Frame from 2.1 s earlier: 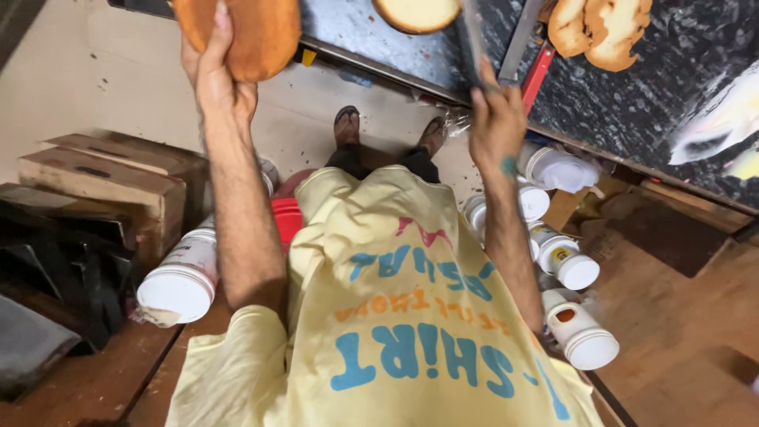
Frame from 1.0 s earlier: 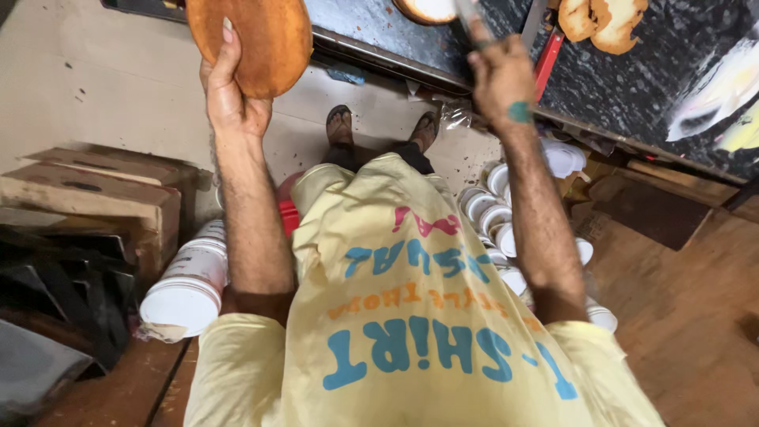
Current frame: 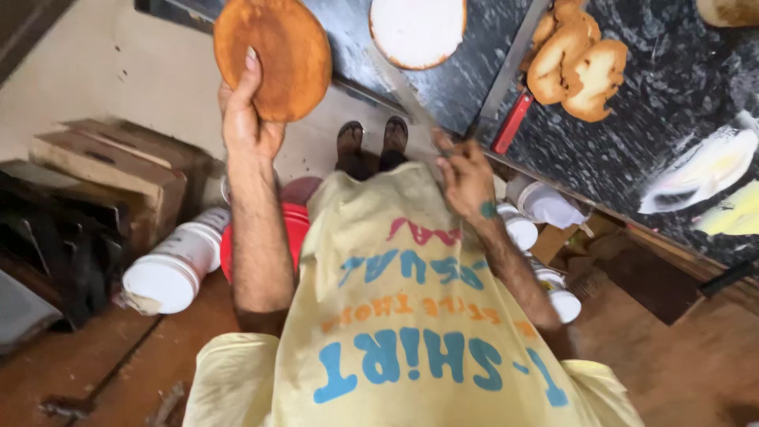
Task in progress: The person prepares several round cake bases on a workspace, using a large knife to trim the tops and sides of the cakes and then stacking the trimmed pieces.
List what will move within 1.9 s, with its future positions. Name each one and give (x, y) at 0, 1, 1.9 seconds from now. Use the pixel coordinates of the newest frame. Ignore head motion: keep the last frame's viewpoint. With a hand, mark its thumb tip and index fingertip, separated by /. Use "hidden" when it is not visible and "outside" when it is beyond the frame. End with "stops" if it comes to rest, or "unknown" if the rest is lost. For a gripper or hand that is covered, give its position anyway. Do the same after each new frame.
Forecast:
large round browned cake layer: (273, 57) (437, 52) (420, 31)
blue-handled palette knife: (413, 104) (637, 178) (637, 178)
left hand: (249, 58)/(251, 35) (415, 73)/(368, 35) (397, 21)/outside
right hand: (448, 158)/(444, 146) (456, 52)/(475, 17) (452, 43)/(474, 12)

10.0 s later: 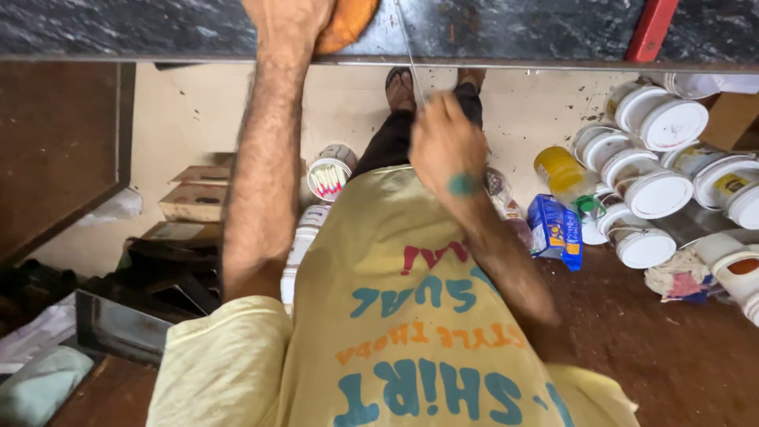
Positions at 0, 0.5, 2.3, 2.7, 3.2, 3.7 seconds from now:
blue-handled palette knife: hidden outside outside outside outside (732, 123)
long dark-handled knife: (409, 53) (445, 29) (401, 40) (552, 11) stops
small round browned cake layer: hidden (285, 7) hidden (315, 28) (291, 23) (287, 80)
right hand: (421, 118)/(428, 105) (451, 115)/(454, 114) (446, 124)/(456, 137) (635, 78)/(679, 66) outside (693, 168)/(705, 136)

